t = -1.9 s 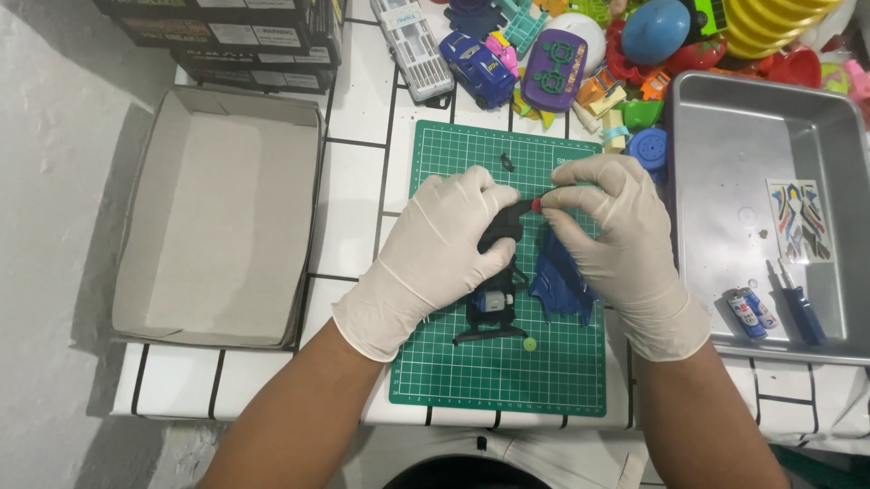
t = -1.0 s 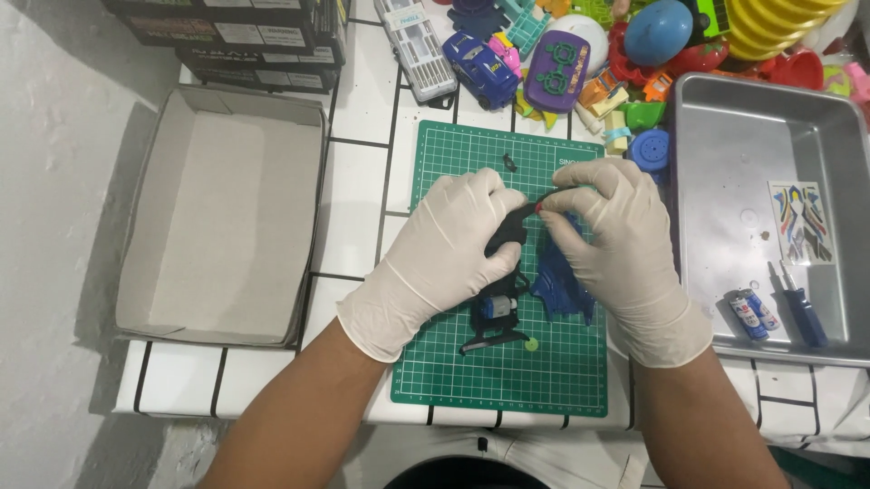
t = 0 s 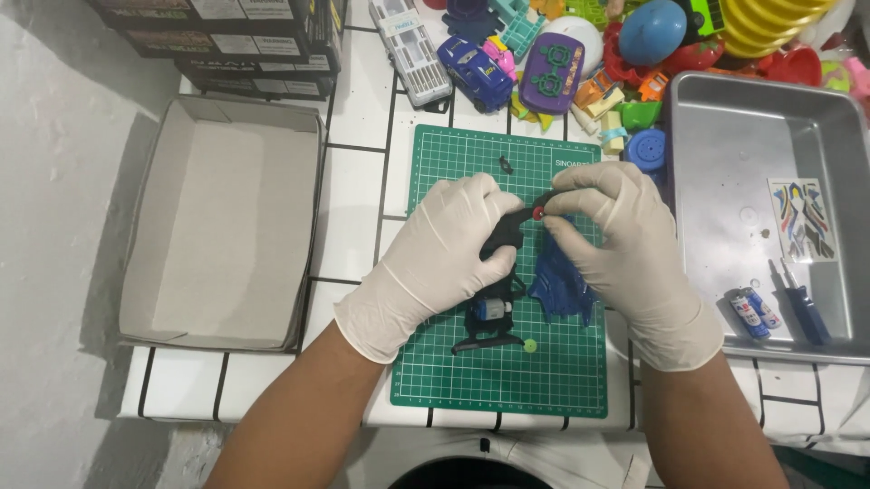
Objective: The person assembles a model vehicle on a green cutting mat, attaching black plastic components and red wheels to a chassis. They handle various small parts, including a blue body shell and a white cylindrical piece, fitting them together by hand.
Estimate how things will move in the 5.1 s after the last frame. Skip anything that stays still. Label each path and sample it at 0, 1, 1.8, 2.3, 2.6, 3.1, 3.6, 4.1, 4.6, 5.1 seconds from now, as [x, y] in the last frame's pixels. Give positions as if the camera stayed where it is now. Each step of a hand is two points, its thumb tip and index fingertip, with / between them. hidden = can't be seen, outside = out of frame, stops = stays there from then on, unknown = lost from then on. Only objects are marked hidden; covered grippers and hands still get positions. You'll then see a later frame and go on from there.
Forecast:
red roller wheel: hidden hidden [428, 227] hidden hidden hidden [505, 215] [492, 220] [498, 204] [493, 204]
left hand: [514, 247]/[523, 208] [508, 248]/[512, 208] [429, 206]/[425, 209] [437, 233]/[439, 233] [450, 218]/[454, 218] [480, 231]/[481, 219] [472, 251]/[456, 200] [482, 238]/[468, 206] [502, 247]/[500, 208] [508, 246]/[504, 223]
right hand: [546, 216]/[549, 213] [551, 206]/[555, 189] [555, 199]/[543, 187] [585, 187]/[575, 175] [537, 208]/[529, 196] [482, 233]/[479, 219] [503, 221]/[503, 208] [491, 231]/[489, 215] [495, 212]/[497, 198] [494, 210]/[491, 196]

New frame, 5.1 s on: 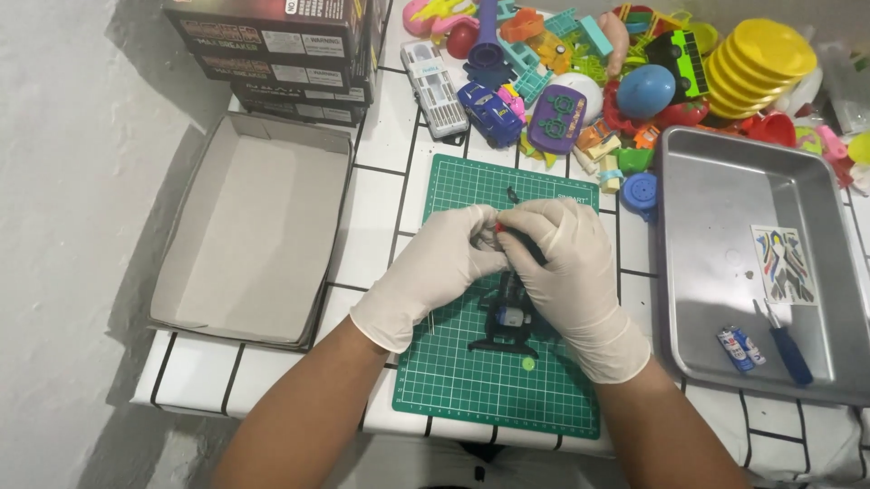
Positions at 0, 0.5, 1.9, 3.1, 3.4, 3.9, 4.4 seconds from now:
black model car chassis: [511, 292] [510, 290] [459, 210] [501, 295] [506, 296] stops
red roller wheel: hidden hidden [500, 143] [561, 263] hidden hidden hidden
red roller wheel: [500, 227] [495, 222] [426, 128] [519, 216] [521, 218] stops
left hand: [513, 264]/[509, 244] [510, 261]/[511, 239] [457, 159]/[447, 151] [524, 253]/[520, 229] [530, 255]/[526, 229] [536, 256]/[529, 226] [536, 256]/[534, 224]
right hand: [502, 230]/[500, 217] [506, 237]/[517, 231] [435, 271]/[444, 273] [571, 207]/[574, 209] [540, 216]/[540, 218] [536, 208]/[534, 213] [531, 210]/[532, 212]

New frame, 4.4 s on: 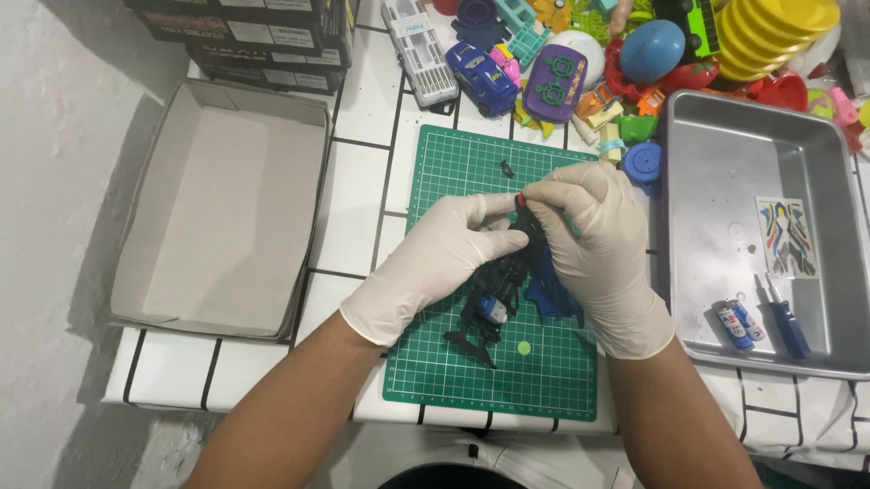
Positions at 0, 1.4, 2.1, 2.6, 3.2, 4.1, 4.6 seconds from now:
black model car chassis: [502, 284] [496, 281] [495, 283] [495, 249] [490, 241] [480, 262] [481, 267]
red roller wheel: [521, 201] [519, 198] [522, 200] [492, 164] [487, 153] [458, 190] [455, 200]
left hand: [533, 238]/[531, 203] [534, 235]/[524, 196] [542, 240]/[527, 198] [511, 198]/[505, 160] [502, 191]/[489, 169] [435, 216]/[440, 216] [434, 222]/[439, 226]
right hand: [528, 189]/[530, 191] [523, 191]/[529, 195] [530, 193]/[528, 198] [527, 200]/[524, 175] [495, 242]/[517, 162] [492, 258]/[492, 196] [480, 258]/[488, 210]

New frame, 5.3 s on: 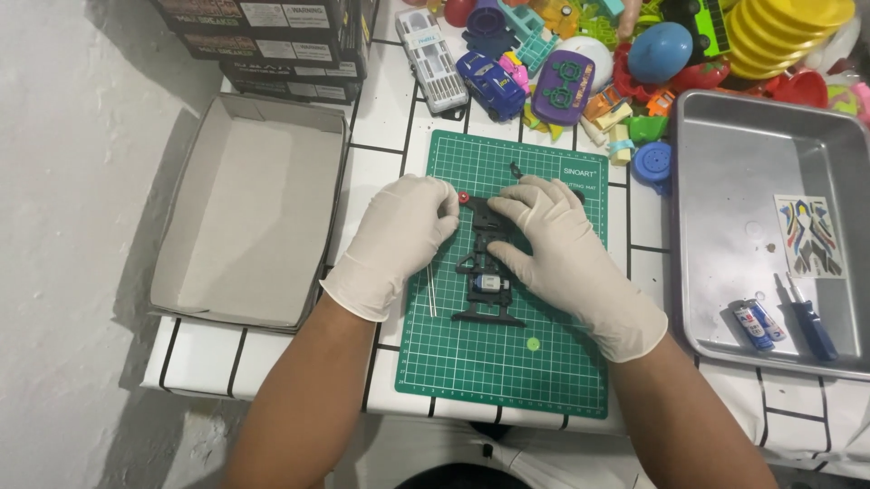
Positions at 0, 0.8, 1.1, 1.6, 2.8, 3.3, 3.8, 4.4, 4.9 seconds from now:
red roller wheel: hidden hidden [534, 277] [518, 325] stops
left hand: [452, 219]/[454, 228] [501, 228]/[502, 215] [506, 255]/[525, 205] [496, 285]/[521, 216] [486, 213]/[491, 188] [433, 257]/[439, 251] [439, 247]/[437, 244] [551, 409]/[556, 407] [556, 425]/[571, 419]
right hand: [491, 250]/[494, 207] [498, 233]/[498, 221] [530, 284]/[530, 267] [520, 329]/[518, 317] [555, 323]/[547, 311] [558, 325]/[550, 313] [560, 326]/[552, 315] [554, 413]/[564, 406] [570, 421]/[579, 407]

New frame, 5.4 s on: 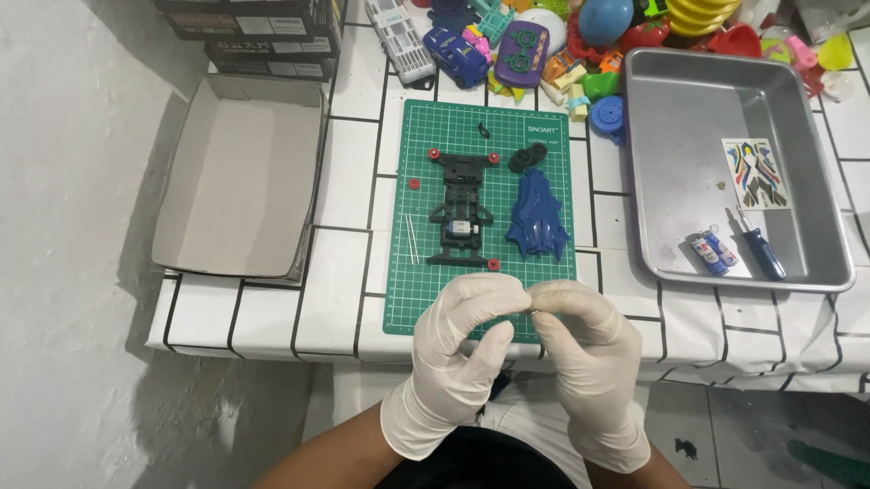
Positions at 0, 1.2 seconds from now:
left hand: [503, 322]/[521, 301] [479, 260]/[475, 222]
right hand: [536, 311]/[533, 306] [497, 268]/[501, 267]

